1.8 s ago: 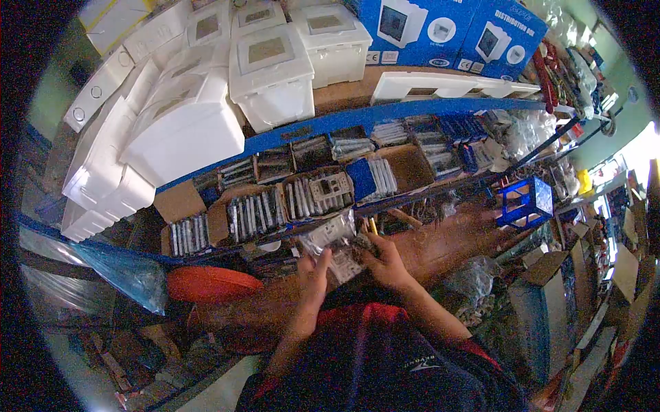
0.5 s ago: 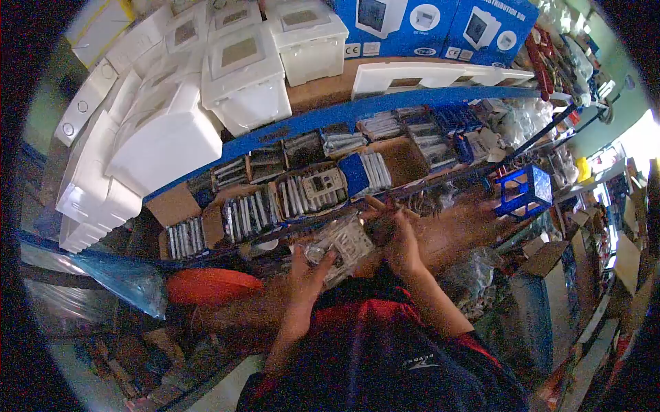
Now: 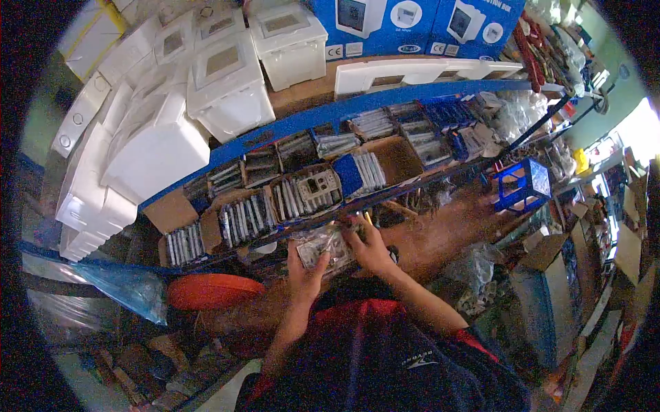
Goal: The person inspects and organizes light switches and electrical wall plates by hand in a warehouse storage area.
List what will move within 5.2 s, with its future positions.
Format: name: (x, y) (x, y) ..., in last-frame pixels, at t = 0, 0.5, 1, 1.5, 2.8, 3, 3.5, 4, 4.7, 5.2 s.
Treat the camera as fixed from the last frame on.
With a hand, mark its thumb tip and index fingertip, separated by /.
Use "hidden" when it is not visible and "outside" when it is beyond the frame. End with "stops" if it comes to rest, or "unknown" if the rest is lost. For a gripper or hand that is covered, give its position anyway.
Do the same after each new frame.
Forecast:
dark cleaning rag: (352, 231) (354, 251) (346, 229) (344, 246) (338, 271) (350, 271) (393, 264) (391, 241) (415, 210) (389, 221)
white wall socket in clear plastic bag: (323, 247) (319, 239) (321, 246) (323, 239) (314, 235) (306, 211) (302, 170) (362, 229) (385, 203) (356, 204)
white wall plate with dark fittings: (319, 186) (319, 186) (319, 186) (319, 186) (319, 186) (319, 186) (319, 186) (319, 186) (324, 198) (338, 227)
left hand: (326, 253)/(307, 234) (319, 250)/(298, 235) (338, 255)/(318, 240) (335, 248)/(314, 232) (309, 239)/(309, 234) (297, 225)/(294, 218) (303, 173)/(295, 172) (350, 218)/(351, 202) (321, 206)/(307, 188) (331, 226)/(325, 209)
right hand: (347, 236)/(351, 217) (358, 238)/(352, 213) (348, 218)/(352, 206) (343, 237)/(349, 227) (351, 286)/(339, 269) (358, 285)/(353, 268) (390, 265)/(393, 261) (384, 232)/(383, 230) (404, 214)/(405, 214) (373, 226)/(374, 217)

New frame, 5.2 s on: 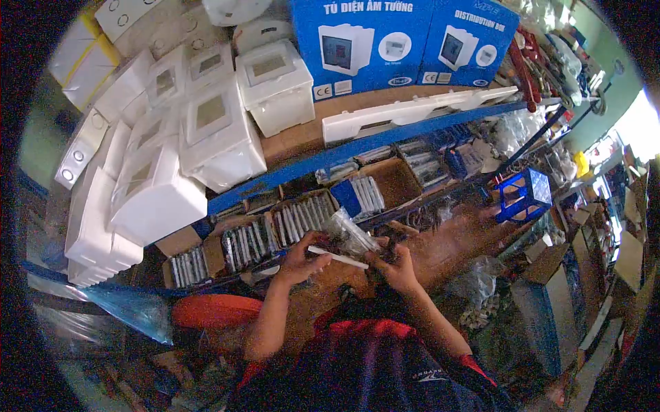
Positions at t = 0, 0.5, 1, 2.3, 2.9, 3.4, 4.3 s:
dark cleaning rag: (385, 251) (392, 250) (374, 238) (395, 277) (391, 272) (384, 267) (432, 266)
white wall socket in clear plastic bag: (353, 236) (360, 238) (367, 277) (376, 277) (370, 272) (361, 271) hidden
white wall plate with dark fittings: (336, 256) (335, 257) (354, 258) (363, 272) (353, 270) (350, 270) hidden
left hand: (329, 257)/(323, 240) (332, 260)/(311, 232) (360, 284)/(348, 243) (369, 300)/(364, 256) (362, 294)/(355, 258) (360, 279)/(346, 257) (298, 189)/(285, 179)
right hand: (369, 257)/(370, 247) (377, 255)/(379, 249) (367, 248)/(370, 234) (395, 251)/(376, 252) (376, 266)/(371, 265) (366, 269)/(365, 269) (424, 260)/(419, 265)

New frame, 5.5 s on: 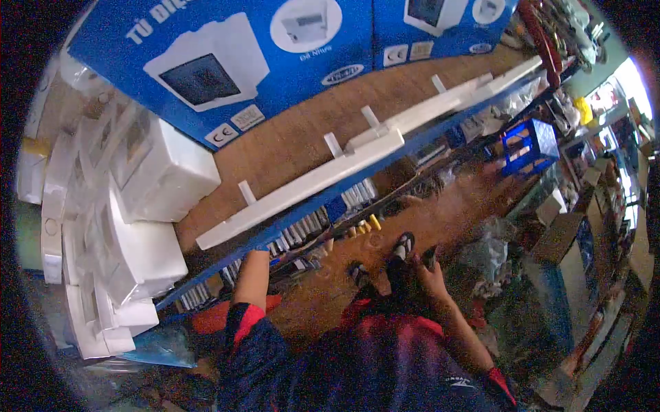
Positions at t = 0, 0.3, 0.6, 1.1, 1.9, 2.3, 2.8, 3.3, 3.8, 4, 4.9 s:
dark cleaning rag: (427, 257) (435, 261) (438, 258) (443, 253) (450, 255) (439, 257) (373, 265) (329, 272) (323, 290) (331, 256) (349, 284)
white wall socket in clear plastic bag: hidden hidden hidden hidden hidden hidden (298, 245) (312, 288) (319, 296) (326, 302) (319, 306)
left hand: (289, 207)/(277, 194) (294, 200)/(284, 184) (286, 197)/(278, 185) (290, 204)/(282, 192) (298, 220)/(285, 203) (275, 205)/(265, 196) (276, 252)/(285, 238) (329, 313)/(310, 277) (333, 308)/(316, 280) (332, 322)/(319, 293) (321, 324)/(313, 299)
right hand: (416, 258)/(414, 261) (424, 263)/(422, 261) (427, 255)/(422, 261) (433, 253)/(427, 259) (442, 250)/(436, 254) (430, 257)/(426, 255) (429, 239)/(402, 233) (321, 271)/(334, 239) (316, 289)/(323, 278) (324, 259)/(334, 252) (354, 285)/(347, 273)

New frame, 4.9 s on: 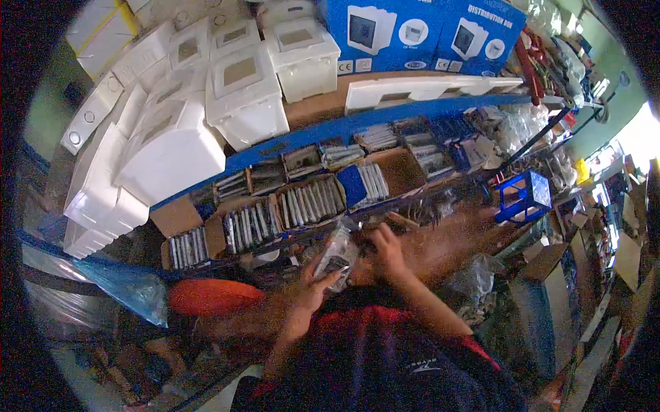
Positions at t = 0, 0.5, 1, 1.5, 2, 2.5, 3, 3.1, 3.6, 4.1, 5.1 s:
dark cleaning rag: (366, 244) (333, 273) (341, 280) (368, 272) (353, 286) (362, 255) (359, 262) (363, 267) (367, 257) (376, 250) (382, 244)
white wall socket in clear plastic bag: (337, 257) (334, 248) (333, 238) (336, 243) (320, 229) (343, 228) (333, 242) (334, 244) (331, 246) (340, 253) (341, 244)
left hand: (336, 275)/(332, 252) (320, 269)/(332, 253) (312, 255)/(324, 242) (309, 253)/(326, 240) (294, 234)/(320, 219) (340, 250)/(333, 230) (342, 250)/(326, 234) (341, 251)/(327, 236) (326, 245)/(330, 239) (332, 249)/(331, 239) (352, 264)/(343, 229)
right hand: (370, 247)/(367, 232) (342, 278)/(333, 253) (354, 300)/(342, 285) (360, 276)/(362, 245) (356, 291)/(352, 268) (362, 271)/(363, 254) (360, 276)/(356, 257) (363, 274)/(358, 259) (359, 268)/(370, 235) (372, 265)/(371, 253) (369, 253)/(365, 245)

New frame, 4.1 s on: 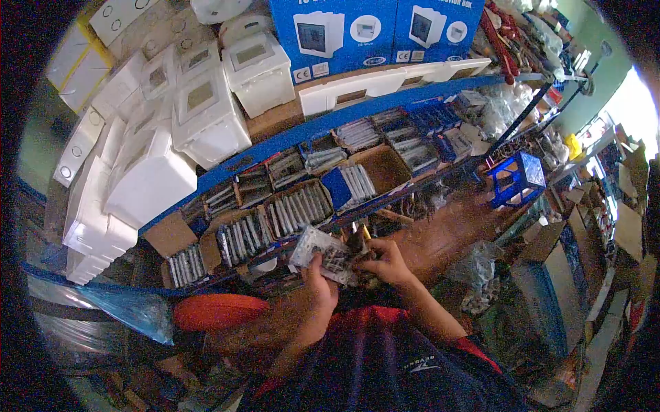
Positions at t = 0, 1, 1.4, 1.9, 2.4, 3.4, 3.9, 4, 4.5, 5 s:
dark cleaning rag: (361, 250) (366, 243) (385, 251) (355, 231) (340, 248) (333, 244) (325, 251) (318, 271) (320, 252) (355, 211)
white wall socket in clear plastic bag: (326, 256) (324, 248) (332, 248) (346, 264) (346, 277) (333, 262) (323, 255) (314, 247) (322, 233) (348, 238)
left hand: (317, 253)/(317, 243) (335, 267)/(324, 233) (332, 264)/(321, 239) (356, 293)/(343, 255) (355, 286)/(344, 261) (316, 248)/(333, 237) (307, 247)/(323, 236) (297, 250)/(313, 239) (304, 241)/(320, 232) (335, 233)/(346, 226)
right hand: (359, 265)/(356, 253) (353, 254)/(349, 246) (393, 231)/(375, 234) (355, 236)/(352, 227) (347, 256)/(337, 237) (338, 255)/(335, 231) (327, 265)/(318, 245) (324, 282)/(311, 263) (327, 261)/(316, 237) (359, 226)/(352, 198)

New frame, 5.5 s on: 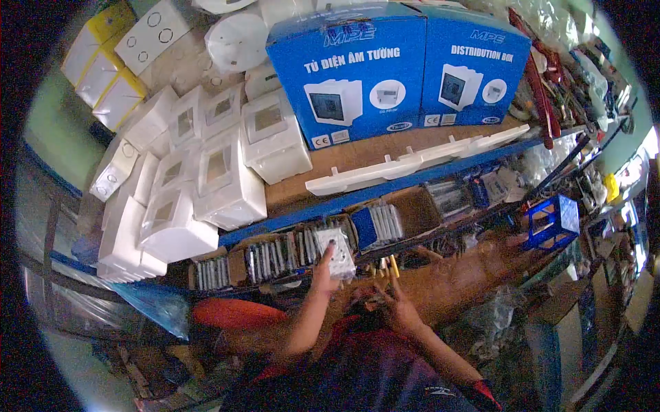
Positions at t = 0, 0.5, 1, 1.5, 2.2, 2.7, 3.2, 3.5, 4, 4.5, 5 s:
dark cleaning rag: (377, 299) (394, 300) (390, 316) (387, 317) (389, 319) (385, 319) (388, 317) (385, 316) (392, 321) (393, 323) (395, 308)
left hand: (333, 257)/(338, 248) (320, 210)/(313, 197) (320, 200)/(314, 187) (304, 186)/(297, 176) (323, 203)/(321, 191) (317, 197)/(316, 186) (312, 207)/(314, 196) (311, 202)/(312, 197) (309, 191)/(311, 183) (311, 183)/(308, 183) (309, 216)/(305, 218)
right hand: (385, 307)/(374, 285) (390, 310)/(392, 295) (387, 326)/(394, 310) (384, 326)/(393, 309) (385, 328)/(395, 314) (383, 324)/(392, 312) (389, 319)/(395, 309) (387, 319)/(394, 308) (390, 327)/(395, 321) (389, 329)/(394, 324) (404, 306)/(400, 305)

